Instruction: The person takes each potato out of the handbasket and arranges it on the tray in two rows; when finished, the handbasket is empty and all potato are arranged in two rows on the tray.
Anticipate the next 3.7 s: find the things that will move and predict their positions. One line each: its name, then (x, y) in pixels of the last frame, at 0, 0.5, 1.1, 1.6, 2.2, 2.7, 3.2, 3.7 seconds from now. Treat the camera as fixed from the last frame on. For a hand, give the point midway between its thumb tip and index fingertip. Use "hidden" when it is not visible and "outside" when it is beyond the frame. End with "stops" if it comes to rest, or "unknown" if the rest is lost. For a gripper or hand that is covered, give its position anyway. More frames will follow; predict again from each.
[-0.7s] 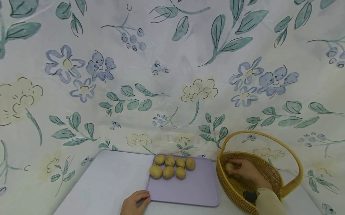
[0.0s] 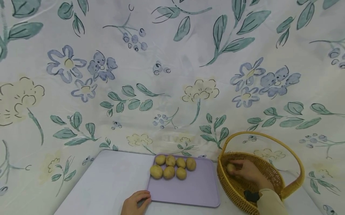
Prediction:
small yellow potato: (231, 169) (232, 168) (233, 162) (228, 163) (225, 166) (217, 167) (199, 166) (195, 167)
right hand: (226, 168) (227, 166) (228, 160) (225, 161) (222, 164) (212, 166) (196, 166) (191, 166)

